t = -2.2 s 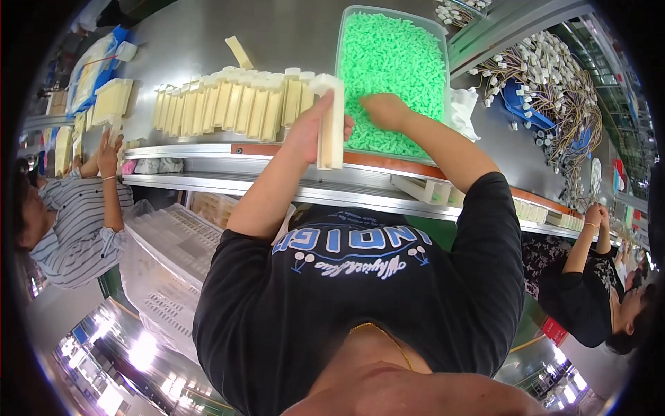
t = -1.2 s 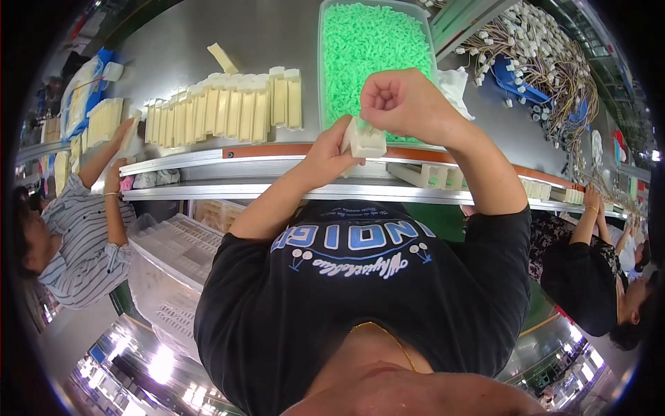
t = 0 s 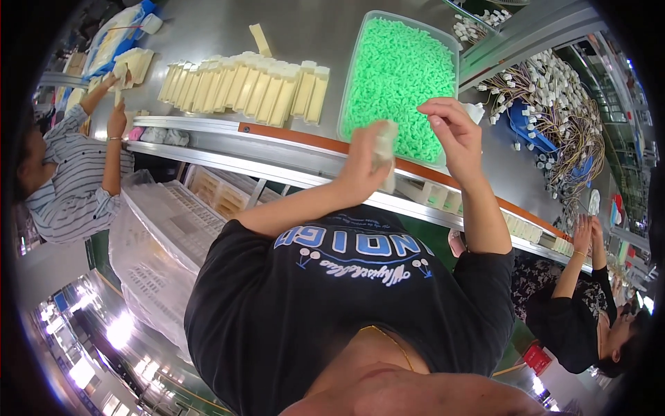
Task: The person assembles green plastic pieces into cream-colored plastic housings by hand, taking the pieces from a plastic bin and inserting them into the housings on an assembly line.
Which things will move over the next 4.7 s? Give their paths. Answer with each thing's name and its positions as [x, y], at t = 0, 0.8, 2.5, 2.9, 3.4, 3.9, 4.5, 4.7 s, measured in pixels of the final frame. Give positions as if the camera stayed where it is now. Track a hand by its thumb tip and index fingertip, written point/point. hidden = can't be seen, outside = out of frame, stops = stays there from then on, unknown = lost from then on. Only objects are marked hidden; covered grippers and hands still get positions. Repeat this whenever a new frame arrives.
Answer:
cream plastic housing: [386, 154] [404, 186] stops
cream plastic housing: [317, 95] [317, 95] [350, 137] [356, 151] [356, 178] [367, 162] stops
small green plastic piece: hidden hidden [385, 108] [396, 106] [379, 155] [382, 138] hidden hidden
left hand: [383, 156]/[385, 130] [311, 61]/[318, 49] [361, 112]/[371, 123] [368, 136]/[378, 142] [363, 181]/[378, 187] [378, 164]/[394, 152] [387, 145]/[397, 149] [386, 134]/[396, 145]
right hand: [433, 118]/[422, 110] [427, 111]/[421, 106] [388, 108]/[385, 111] [404, 105]/[395, 103] [395, 164]/[390, 161] [407, 148]/[391, 129] [413, 147]/[393, 113] [412, 142]/[389, 110]

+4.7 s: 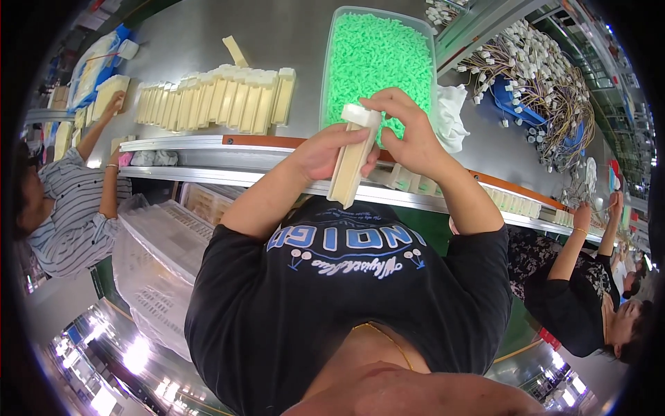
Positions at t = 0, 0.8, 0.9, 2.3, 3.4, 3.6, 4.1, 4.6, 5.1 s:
cream plastic housing: [352, 154] [375, 165] [370, 174] [373, 171] [415, 183] [427, 181] [430, 186] stops
cream plastic housing: [264, 103] [264, 103] [264, 103] [278, 96] [330, 116] [330, 116] [297, 98] [274, 86] [321, 111]
small green plastic piece: hidden [384, 171] [377, 181] hidden [417, 190] [430, 186] hidden hidden hidden
left hand: [366, 127]/[377, 137] [369, 178]/[357, 156] [366, 190]/[353, 168] [260, 87]/[262, 72] [413, 180]/[411, 175] [428, 169]/[435, 164] [333, 92]/[326, 73] [263, 70]/[257, 61] [323, 85]/[336, 94]
right hand: [393, 132]/[365, 103] [413, 122]/[401, 109] [411, 122]/[399, 111] [408, 111]/[398, 103] [477, 192]/[476, 181] [475, 186]/[473, 176] [481, 178]/[478, 169] [424, 115]/[417, 109] [362, 106]/[358, 102]

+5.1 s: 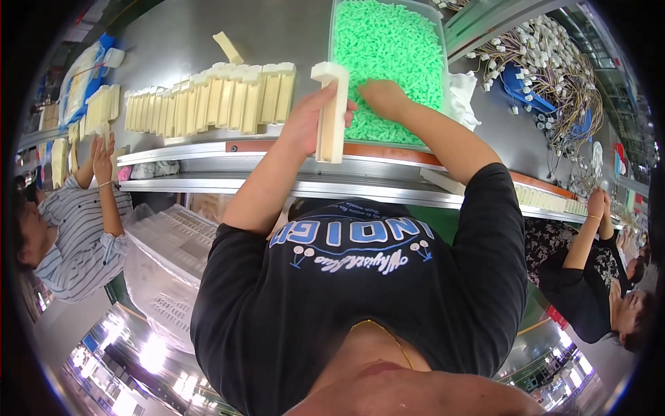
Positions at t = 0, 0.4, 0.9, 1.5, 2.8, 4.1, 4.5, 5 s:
cream plastic housing: [331, 112] [337, 126] [347, 137] [328, 141] [342, 174] [361, 170] [368, 141] [424, 176]
small green plastic piece: hidden hidden hidden hidden hidden [374, 137] [405, 164] [424, 183]
left hand: [331, 83]/[345, 90] [340, 98]/[352, 108] [354, 110]/[360, 117] [338, 115]/[343, 116] [349, 170]/[363, 164] [375, 165]/[390, 152] [392, 144]/[390, 119] [421, 192]/[409, 169]
right hand: [370, 97]/[365, 93] [369, 92]/[368, 85] [391, 95]/[388, 94] [383, 103]/[375, 97] [386, 88]/[385, 84] [402, 147]/[379, 134] [443, 124]/[435, 100] [464, 140]/[461, 129]

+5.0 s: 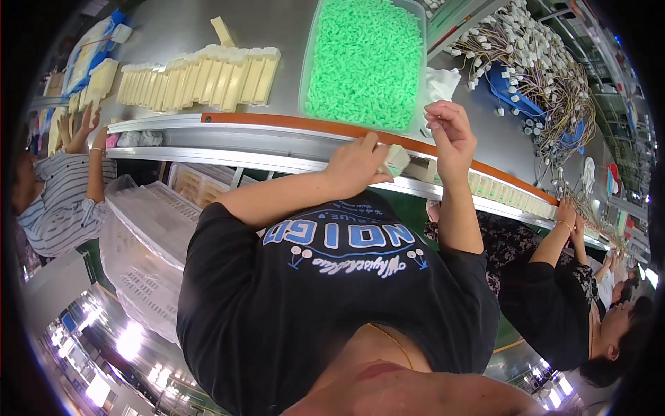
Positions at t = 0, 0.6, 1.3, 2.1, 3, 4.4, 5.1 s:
cream plastic housing: [392, 160] [417, 166] stops
cream plastic housing: [266, 77] [266, 77] [278, 70] [318, 124] [331, 150] [392, 147] [407, 165]
small green plastic piece: hidden hidden hidden [371, 74] [351, 126] hidden hidden
left hand: [388, 179]/[377, 153] [375, 148]/[380, 139] [272, 51]/[277, 41] [333, 96]/[344, 103] [342, 155]/[355, 154] [394, 160]/[386, 133] [397, 182]/[388, 175]
right hand: [434, 122]/[430, 109] [409, 81]/[396, 71] [393, 80]/[395, 79] [373, 68]/[374, 70] [364, 127]/[360, 122] [426, 116]/[419, 102] [422, 104]/[412, 97]

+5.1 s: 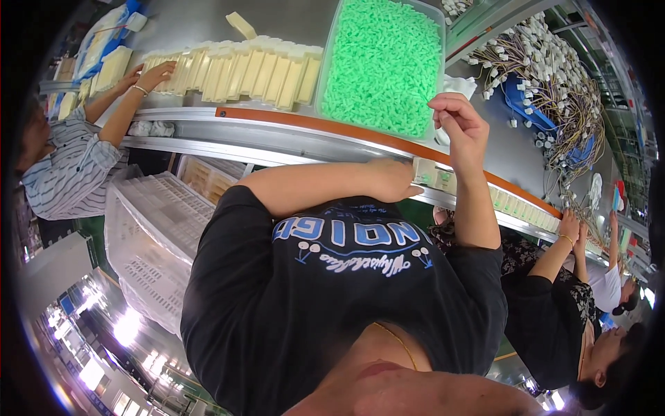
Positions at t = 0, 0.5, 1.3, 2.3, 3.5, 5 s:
cream plastic housing: [422, 172] [411, 160] stops
cream plastic housing: [291, 81] [292, 84] [300, 90] [313, 111] [333, 119] [399, 163]
cream plastic housing: hidden hidden hidden hidden [272, 63] [280, 81]
small green plastic piece: hidden hidden hidden [364, 75] hidden [409, 176]
left hand: [410, 188]/[402, 180] [293, 59]/[296, 49] [310, 64]/[327, 74] [325, 93]/[341, 102] [354, 115]/[368, 96] [289, 55]/[294, 42]
right hand: [441, 113]/[432, 105] [413, 96]/[404, 89] [356, 86]/[356, 84] [365, 69]/[354, 68] [380, 107]/[353, 86] [409, 91]/[400, 82]

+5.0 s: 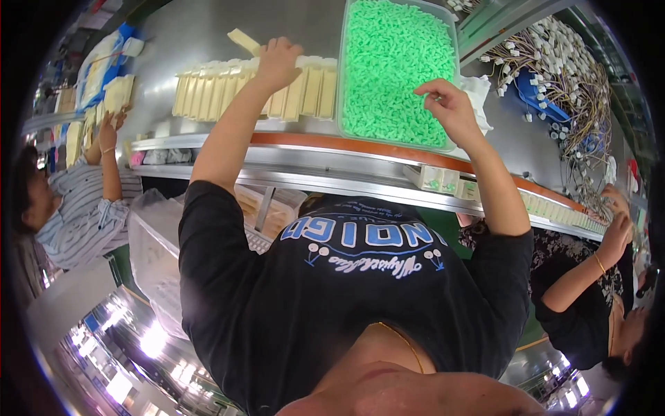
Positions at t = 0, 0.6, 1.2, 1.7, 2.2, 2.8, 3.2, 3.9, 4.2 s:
cream plastic housing: [293, 96] [295, 71] [341, 107] [342, 125] [356, 168] [366, 167] [374, 169] [379, 176] [390, 180]
small green plastic piece: hidden hidden hidden [373, 60] [380, 94] [388, 146] [391, 146] [403, 146] hidden
left hand: [298, 68]/[302, 54] [281, 51]/[282, 41] [345, 84]/[358, 94] [352, 108]/[360, 106] [365, 171]/[386, 151] [378, 167]/[395, 152] [381, 174]/[397, 160] [386, 182]/[403, 168] [394, 188]/[408, 171]
right hand: [428, 101]/[418, 92] [383, 76]/[375, 70] [385, 85]/[379, 79] [378, 57]/[380, 59] [374, 131]/[377, 128] [398, 139]/[392, 135] [410, 147]/[407, 139] [408, 157]/[406, 145] [420, 158]/[420, 155]

